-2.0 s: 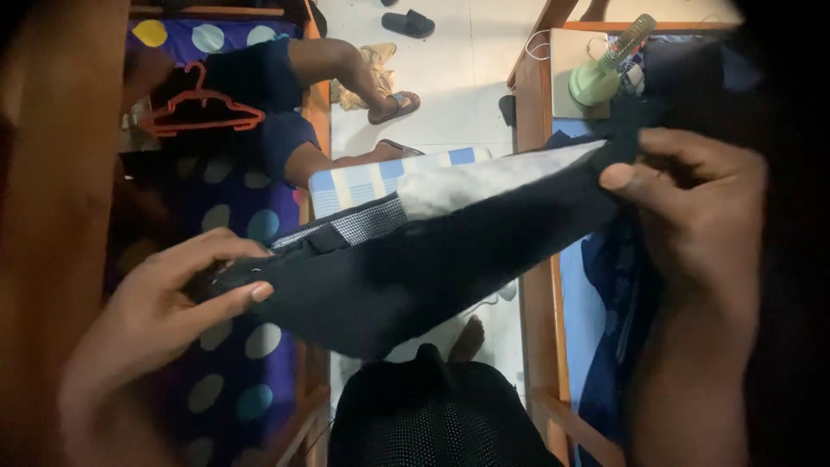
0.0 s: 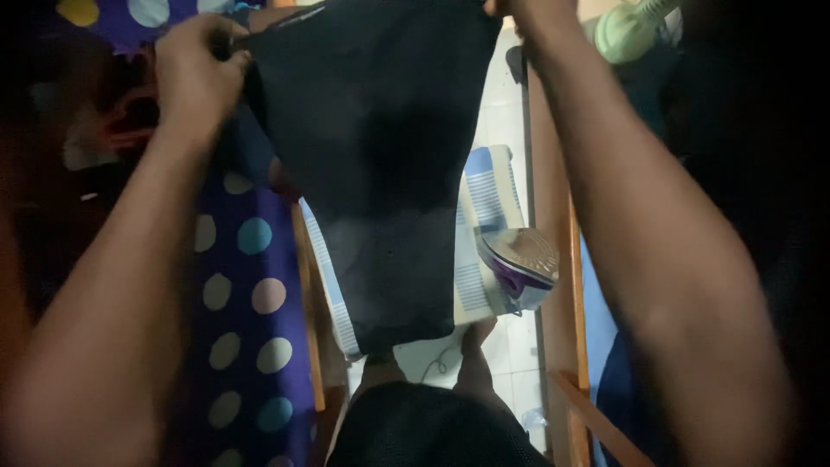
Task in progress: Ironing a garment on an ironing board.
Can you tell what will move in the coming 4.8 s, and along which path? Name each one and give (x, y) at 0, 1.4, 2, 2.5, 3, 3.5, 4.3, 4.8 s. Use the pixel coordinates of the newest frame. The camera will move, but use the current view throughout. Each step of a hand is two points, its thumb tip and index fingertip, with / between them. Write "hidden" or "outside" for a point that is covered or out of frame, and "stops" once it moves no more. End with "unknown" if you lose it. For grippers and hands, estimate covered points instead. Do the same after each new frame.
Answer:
black trousers: (383, 162) (388, 255) (383, 261) (380, 275) (379, 270) (388, 245) (383, 251) (379, 250)
left hand: (237, 54)/(233, 33) (389, 187)/(403, 178) (440, 219)/(449, 221) (434, 209)/(442, 210) (431, 189)/(447, 188) (411, 194)/(403, 177) (350, 352)/(347, 354) (349, 359)/(342, 361)

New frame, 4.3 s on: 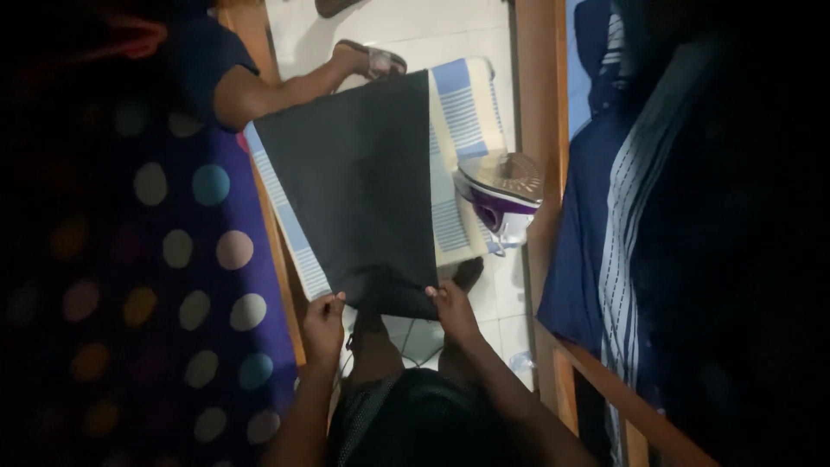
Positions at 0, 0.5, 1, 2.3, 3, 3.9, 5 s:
black trousers: (363, 192) (360, 192) (367, 194) (356, 197) (358, 216) (336, 153) (357, 174)
left hand: (341, 297)/(339, 301) (341, 305)/(334, 308) (343, 310)/(333, 302) (352, 298)/(351, 287) (352, 317)/(362, 317) (289, 190)/(307, 198) (334, 279)/(334, 273)
right hand: (428, 288)/(429, 292) (432, 288)/(437, 283) (432, 290)/(440, 286) (424, 284)/(424, 282) (422, 291)/(425, 287) (400, 158)/(388, 157) (414, 261)/(414, 254)

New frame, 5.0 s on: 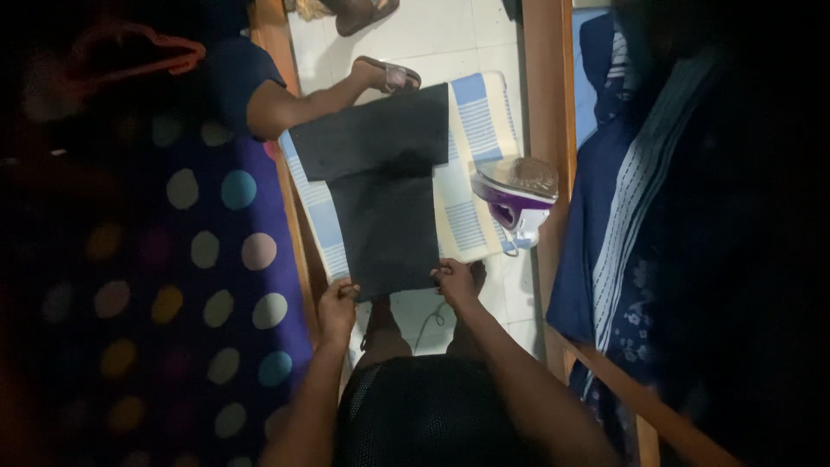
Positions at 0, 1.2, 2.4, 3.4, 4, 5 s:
purple and white iron: (516, 198) (516, 198) (464, 177) (402, 210) (403, 235) (398, 235)
left hand: (355, 288)/(355, 283) (351, 291)/(348, 291) (356, 291)/(356, 287) (356, 295)/(353, 288) (355, 300)/(353, 293) (348, 321)/(353, 316)
right hand: (433, 272)/(433, 266) (437, 273)/(436, 276) (470, 204)/(480, 174) (387, 227)/(381, 195) (383, 260)/(374, 234) (384, 257)/(374, 236)

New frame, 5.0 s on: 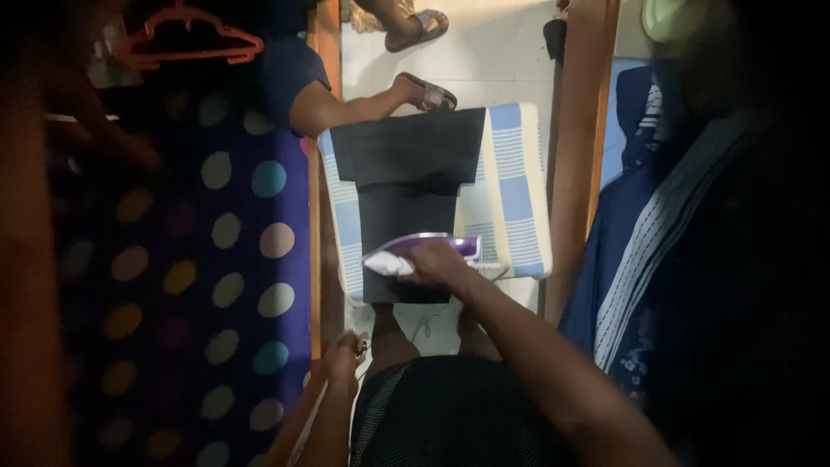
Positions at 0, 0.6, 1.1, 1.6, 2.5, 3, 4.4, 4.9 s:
purple and white iron: (421, 257) (426, 264) (415, 248) (418, 247) (420, 214) (431, 210) (416, 212) (430, 219)
left hand: (352, 335)/(357, 331) (345, 342)/(350, 338) (332, 388)/(341, 389) (340, 390)/(346, 389) (350, 393)/(353, 387) (390, 404)/(394, 399) (371, 397)/(376, 398) (376, 356)/(378, 350)
right hand: (403, 277)/(396, 255) (411, 272)/(411, 264) (409, 241)/(414, 244) (410, 240)/(414, 243) (410, 232)/(403, 200) (443, 232)/(438, 198) (418, 221)/(409, 211) (435, 221)/(444, 233)

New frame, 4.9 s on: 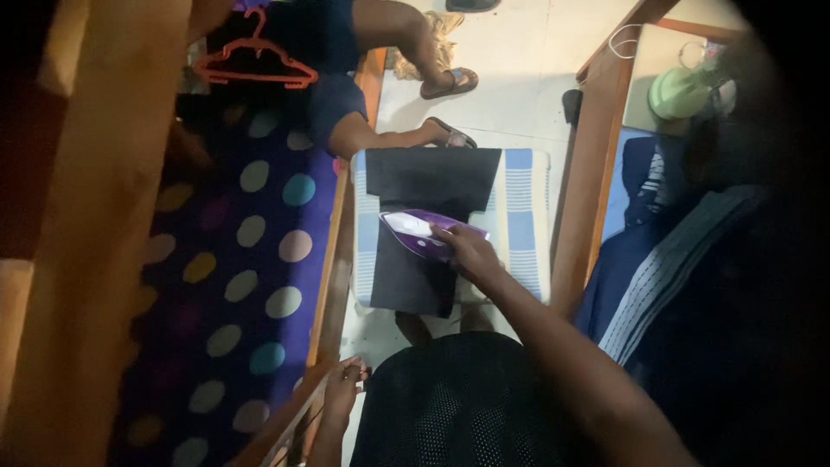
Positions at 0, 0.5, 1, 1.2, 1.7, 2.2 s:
purple and white iron: (431, 235) (446, 232) (424, 229) (420, 226) (423, 246) (448, 242)
left hand: (357, 363)/(360, 360) (353, 358)/(358, 361) (358, 352)/(363, 352) (362, 348)/(366, 352) (360, 347)/(363, 354) (367, 344)/(370, 341)
right hand: (438, 225)/(444, 242) (461, 234)/(455, 233) (426, 222)/(427, 237) (424, 227)/(421, 223) (428, 241)/(425, 252) (458, 235)/(452, 241)

